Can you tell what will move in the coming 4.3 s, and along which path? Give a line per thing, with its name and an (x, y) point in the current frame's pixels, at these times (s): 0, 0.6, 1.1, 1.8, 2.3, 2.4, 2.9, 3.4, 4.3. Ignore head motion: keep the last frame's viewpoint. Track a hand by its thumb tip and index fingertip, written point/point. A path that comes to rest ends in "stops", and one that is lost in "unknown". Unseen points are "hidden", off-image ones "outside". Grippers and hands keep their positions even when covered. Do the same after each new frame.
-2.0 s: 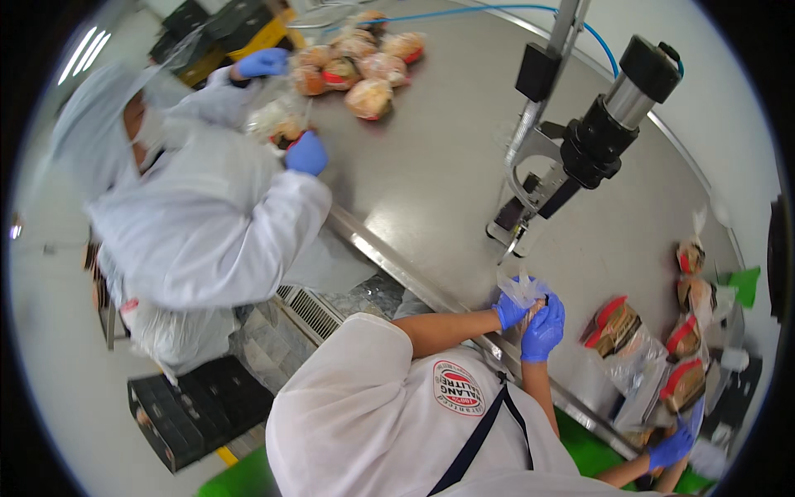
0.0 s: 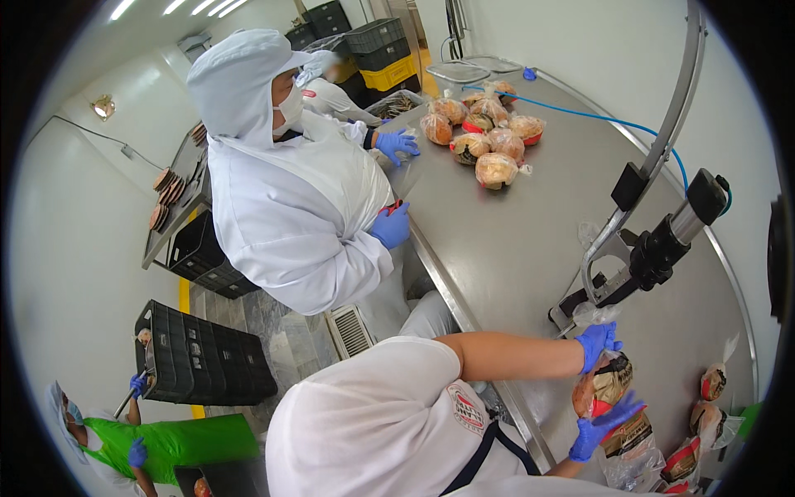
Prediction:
bagged ham with red and gold label: (602, 385) (582, 384) (596, 387) (574, 381) (596, 346) (596, 340) (595, 339) (589, 344) (470, 201)
bagged ham with red and gold label: (627, 437) (627, 437) (627, 437) (627, 437) (627, 437) (627, 437) (627, 437) (627, 437) (603, 417)
left hand: (612, 326)/(613, 331) (618, 332)/(612, 343) (589, 335)/(592, 337) (578, 348)/(575, 357) (582, 306)/(582, 303) (580, 301)/(580, 300) (578, 303)/(575, 305) (564, 304)/(566, 304) (566, 371)/(588, 351)
right hand: (588, 408)/(630, 401) (591, 396)/(611, 377) (583, 416)/(631, 366) (589, 390)/(587, 369) (606, 359)/(603, 337) (607, 351)/(603, 329) (603, 348)/(601, 330) (602, 379)/(599, 364) (632, 428)/(635, 422)

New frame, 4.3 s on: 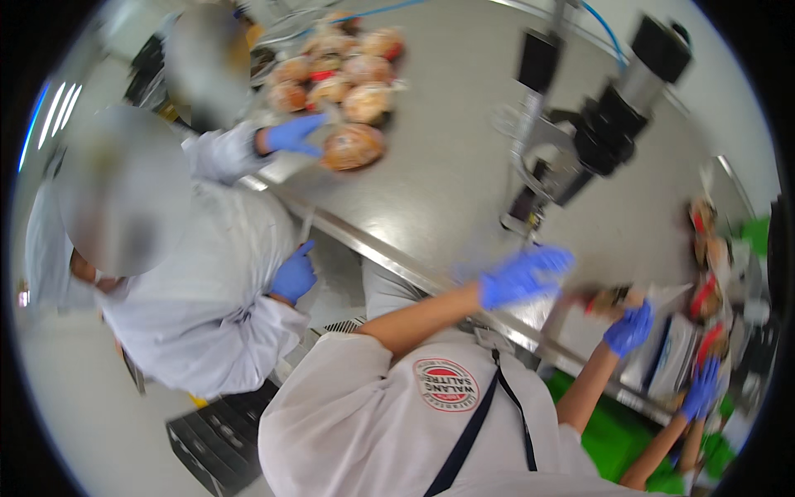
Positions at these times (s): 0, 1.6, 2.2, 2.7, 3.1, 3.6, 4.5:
bagged ham with red and gold label: (609, 302) (559, 275) (562, 283) (554, 288) (550, 301) (536, 296) (578, 295)
left hand: (552, 293)/(567, 263) (542, 299)/(540, 296) (546, 296)/(545, 272) (561, 278)/(556, 266) (571, 263)/(563, 239) (586, 264)/(579, 259) (558, 251)/(562, 252)
right hand: (644, 308)/(644, 299) (597, 276)/(589, 269) (621, 295)/(616, 299) (589, 306)/(584, 297) (584, 300)/(581, 293) (571, 302)/(569, 290) (611, 310)/(616, 311)

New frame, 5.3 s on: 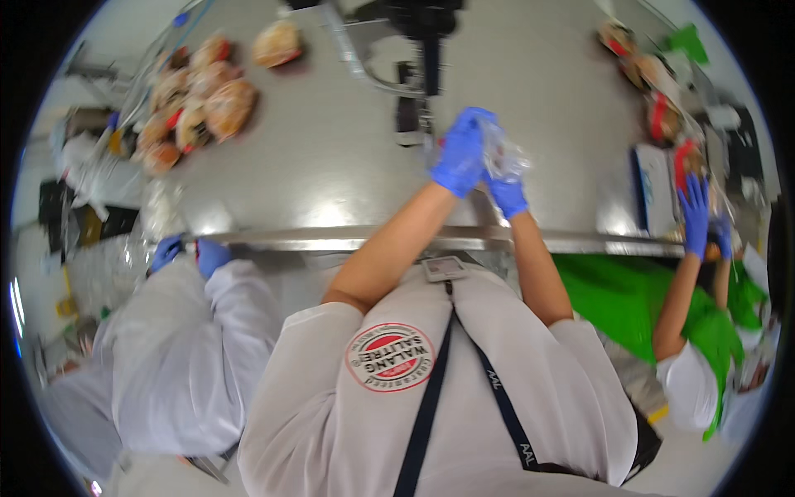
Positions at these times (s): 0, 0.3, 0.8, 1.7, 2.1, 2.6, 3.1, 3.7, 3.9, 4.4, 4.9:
bagged ham with red and gold label: (494, 162) (483, 167) (467, 169) (491, 162) (475, 168) (477, 170) (501, 162) (531, 140) (536, 152) (518, 157) (492, 170)
left hand: (477, 128)/(480, 115) (495, 178)/(489, 149) (530, 172)/(524, 148) (475, 151)/(470, 151) (475, 160)/(471, 152) (483, 164)/(479, 157) (466, 107)/(467, 114) (471, 53)/(468, 72) (457, 78)/(463, 94) (444, 100)/(445, 108) (427, 111)/(438, 118)
right hand: (475, 169)/(493, 138) (489, 157)/(491, 139) (485, 169)/(494, 147) (517, 152)/(509, 140) (489, 153)/(482, 147) (488, 154)/(485, 148) (509, 194)/(515, 172) (570, 150)/(545, 124) (528, 178)/(569, 124) (513, 189)/(562, 128) (518, 166)/(507, 126)

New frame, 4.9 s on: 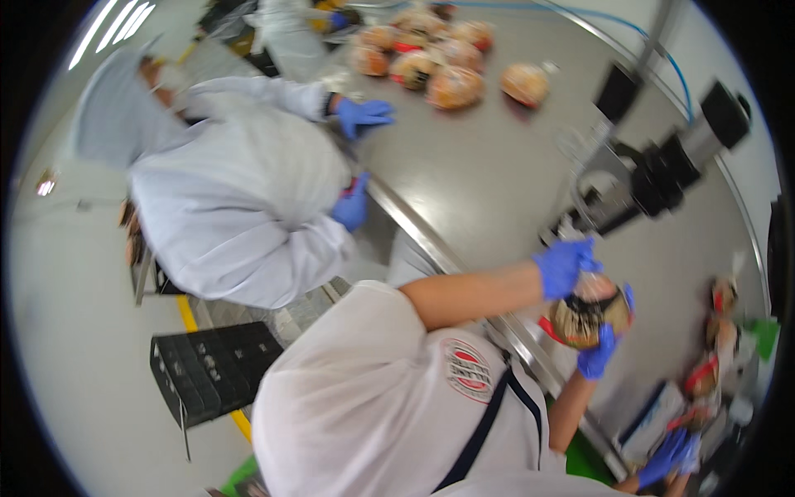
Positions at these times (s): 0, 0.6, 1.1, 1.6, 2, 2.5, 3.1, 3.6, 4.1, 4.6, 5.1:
bagged ham with red and gold label: (588, 313) (583, 273) (588, 271) (580, 275) (589, 269) (595, 257) (587, 264) (593, 263) (600, 257) (600, 257) (581, 278)
left hand: (586, 239)/(588, 250) (571, 224)/(572, 223) (574, 221)/(571, 220) (570, 223)/(567, 223) (570, 224)/(567, 223) (570, 222)/(570, 220) (566, 218)/(566, 216) (565, 217)/(565, 221) (565, 212)/(565, 218) (557, 223)/(559, 219) (563, 221)/(565, 217)
right hand: (606, 325)/(619, 294) (612, 271)/(600, 259) (599, 268)/(589, 255) (569, 300)/(607, 268) (591, 282)/(615, 262) (622, 269)/(613, 249) (629, 274)/(612, 246) (621, 257)/(613, 240) (623, 254)/(613, 237) (626, 249)/(612, 232) (608, 246)/(594, 245)

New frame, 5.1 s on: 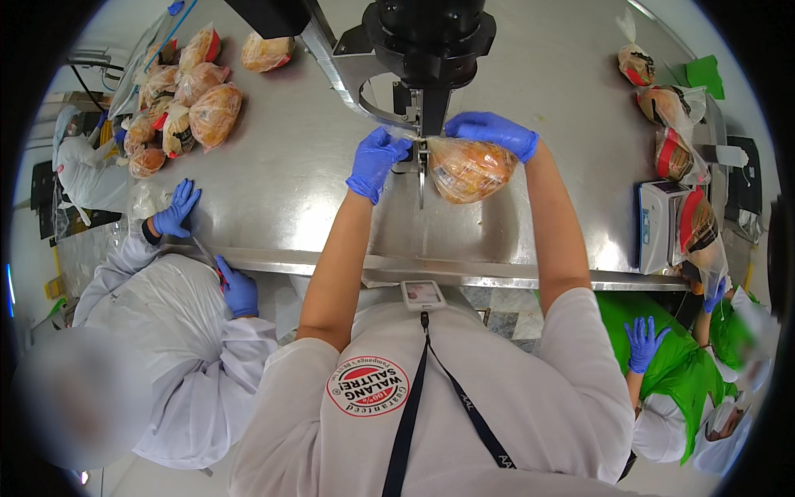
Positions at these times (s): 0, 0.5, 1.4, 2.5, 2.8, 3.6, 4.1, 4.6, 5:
bagged ham with red and gold label: (471, 169) (462, 152) (533, 173) (309, 240) (188, 215) stops
bagged ham with red and gold label: (662, 104) (662, 104) (662, 104) (662, 104) (660, 107) (565, 143) (490, 156) stops
bagged ham with red and gold label: (674, 155) (674, 155) (674, 155) (674, 155) (674, 155) (674, 155) (674, 155) (674, 155) (657, 136)
left hand: (403, 138)/(404, 132) (412, 131)/(409, 132) (479, 229)/(479, 194) (315, 243)/(322, 238) (280, 223)/(282, 216) (391, 263)/(389, 254) (514, 186)/(476, 143) (499, 184)/(462, 153) (500, 186)/(463, 151)
right hand: (467, 129)/(454, 135) (441, 134)/(442, 122) (509, 193)/(515, 183) (671, 130)/(694, 141) (657, 129)/(665, 128) (567, 142)/(567, 147) (688, 132)/(697, 146) (682, 118)/(676, 126) (653, 104)/(650, 108)

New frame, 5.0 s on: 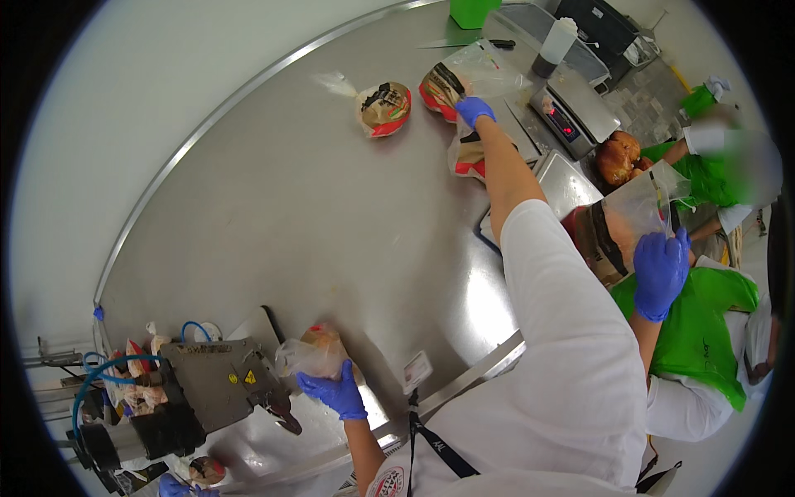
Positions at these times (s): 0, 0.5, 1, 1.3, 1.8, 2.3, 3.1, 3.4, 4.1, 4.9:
bagged ham with red and gold label: (319, 353) (326, 360) (323, 359) (323, 359) (323, 359) (325, 361) (375, 392) (359, 396) (367, 419) (364, 420)
bagged ham with red and gold label: (468, 149) (400, 243) (350, 283) stops
bagged ham with red and gold label: (448, 87) (448, 87) (448, 87) (463, 88) (411, 191) (416, 269) stops
left hand: (348, 365)/(297, 372) (358, 385)/(302, 370) (348, 391)/(298, 387) (341, 416)/(299, 416) (362, 394)/(310, 390) (316, 374)/(322, 371) (363, 375)/(361, 357) (337, 349)/(343, 345) (352, 403)/(345, 383) (359, 426)/(337, 402)
right hand: (454, 105)/(459, 108) (348, 229)/(352, 223) (504, 96)/(536, 95) (496, 105)/(506, 106) (417, 196)/(419, 180) (340, 346)/(337, 331) (397, 374)/(387, 372) (352, 424)/(354, 388) (346, 425)/(344, 415) (319, 414)/(327, 402)

